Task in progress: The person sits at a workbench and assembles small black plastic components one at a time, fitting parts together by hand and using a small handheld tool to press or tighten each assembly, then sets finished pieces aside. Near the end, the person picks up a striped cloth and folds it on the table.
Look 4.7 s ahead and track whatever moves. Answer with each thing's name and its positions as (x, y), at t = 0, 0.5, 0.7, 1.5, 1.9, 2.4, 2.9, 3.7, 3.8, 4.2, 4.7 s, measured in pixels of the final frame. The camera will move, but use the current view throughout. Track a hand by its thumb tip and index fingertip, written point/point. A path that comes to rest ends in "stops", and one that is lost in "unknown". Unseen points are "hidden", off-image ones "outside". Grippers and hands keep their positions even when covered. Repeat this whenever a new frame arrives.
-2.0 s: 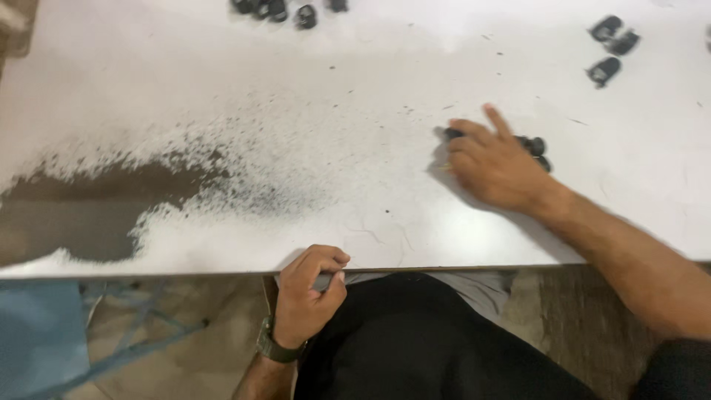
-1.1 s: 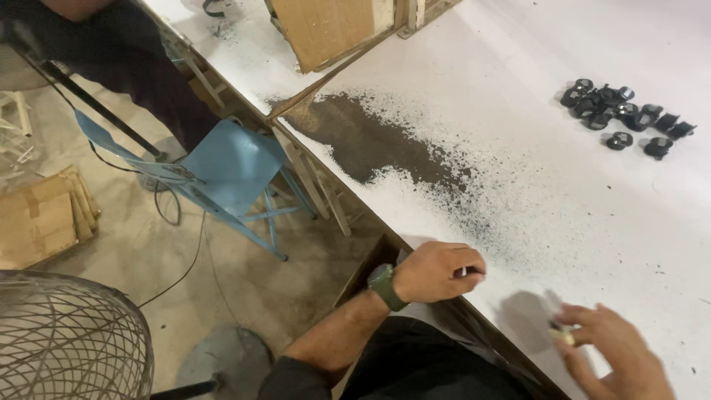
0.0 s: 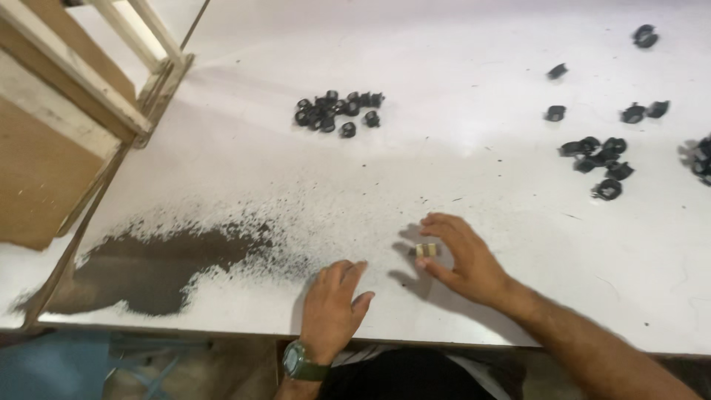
left hand: (372, 296)/(361, 267) (432, 342)/(424, 345) (403, 340)/(408, 360) (376, 301)/(369, 252) (380, 298)/(380, 272) (311, 280)/(342, 315) (360, 307)/(392, 339) (394, 319)/(403, 281) (394, 313)/(403, 279) (378, 319)/(386, 265) (378, 342)/(386, 279)
right hand: (420, 264)/(419, 231) (382, 328)/(377, 294) (378, 338)/(398, 305) (384, 296)/(350, 284) (388, 289)/(364, 301) (362, 317)/(333, 296) (335, 381)/(325, 313) (343, 372)/(353, 292) (343, 378)/(354, 295) (344, 386)/(354, 300) (368, 334)/(372, 274)

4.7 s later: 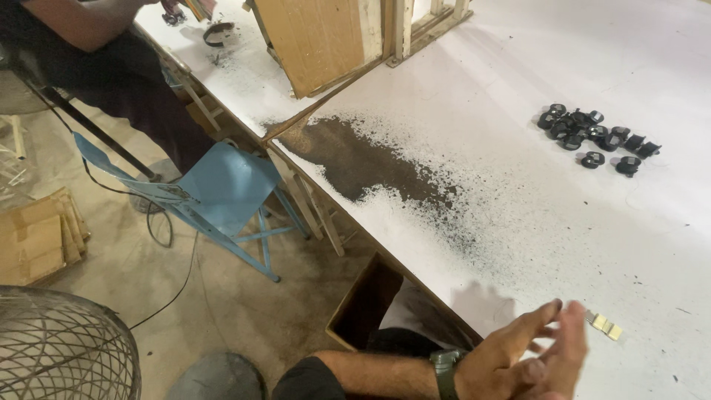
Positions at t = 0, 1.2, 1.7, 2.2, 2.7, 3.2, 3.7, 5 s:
multicolored striped cloth: hidden hidden hidden hidden (463, 190) (459, 187) (482, 199) (533, 209)
left hand: (543, 366)/(569, 322) (562, 389)/outside (420, 224)/(430, 210) (353, 177)/(359, 174) (388, 176)/(389, 164) (450, 220)/(453, 203) (453, 132)/(455, 133) (554, 170)/(554, 171)
right hand: (533, 351)/(567, 308) (560, 343)/(553, 327) (531, 371)/(525, 345) outside (545, 303)/(561, 278) (488, 216)/(499, 196) (534, 172)/(540, 155) (552, 198)/(568, 183)

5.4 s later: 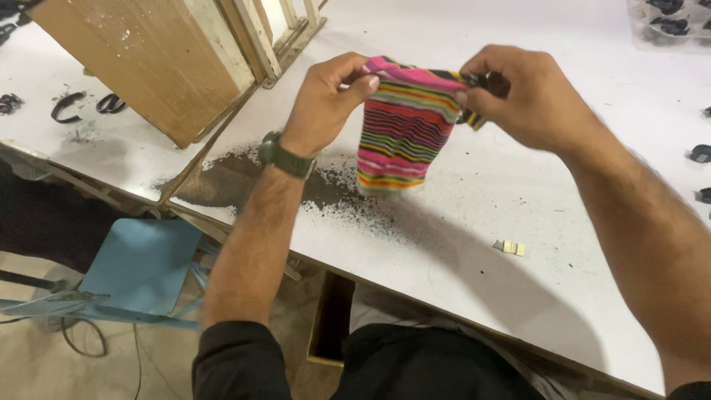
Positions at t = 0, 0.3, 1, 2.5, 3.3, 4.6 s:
multicolored striped cloth: (407, 122) (414, 242) (419, 254) (438, 138) (419, 252) (421, 248)
left hand: (381, 85)/(387, 82) (362, 298)/(368, 284) (373, 292)/(367, 296) (358, 141)/(357, 125) (384, 310)/(383, 298) (387, 203)/(385, 196)
right hand: (467, 104)/(468, 98) (453, 331)/(438, 312) (456, 299)/(470, 298) (498, 141)/(501, 129) (463, 315)/(462, 294) (450, 208)/(452, 197)

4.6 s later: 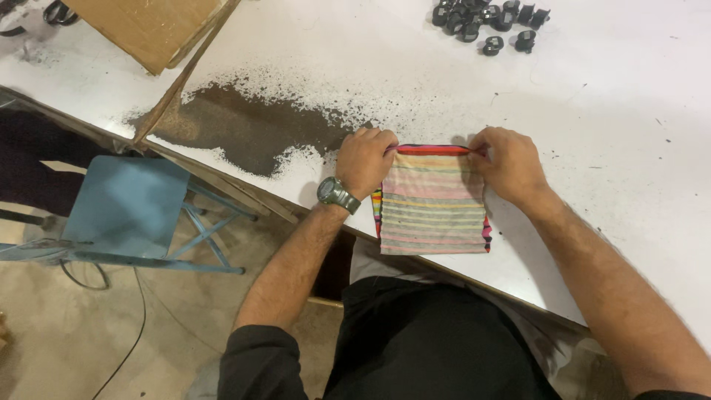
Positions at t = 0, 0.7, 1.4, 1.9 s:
left hand: (398, 147)/(397, 138) (384, 170)/(387, 161) (373, 164)/(372, 157) (392, 243)/(385, 216)
right hand: (470, 155)/(474, 143) (488, 181)/(489, 173) (465, 159)/(468, 154) (470, 243)/(480, 223)

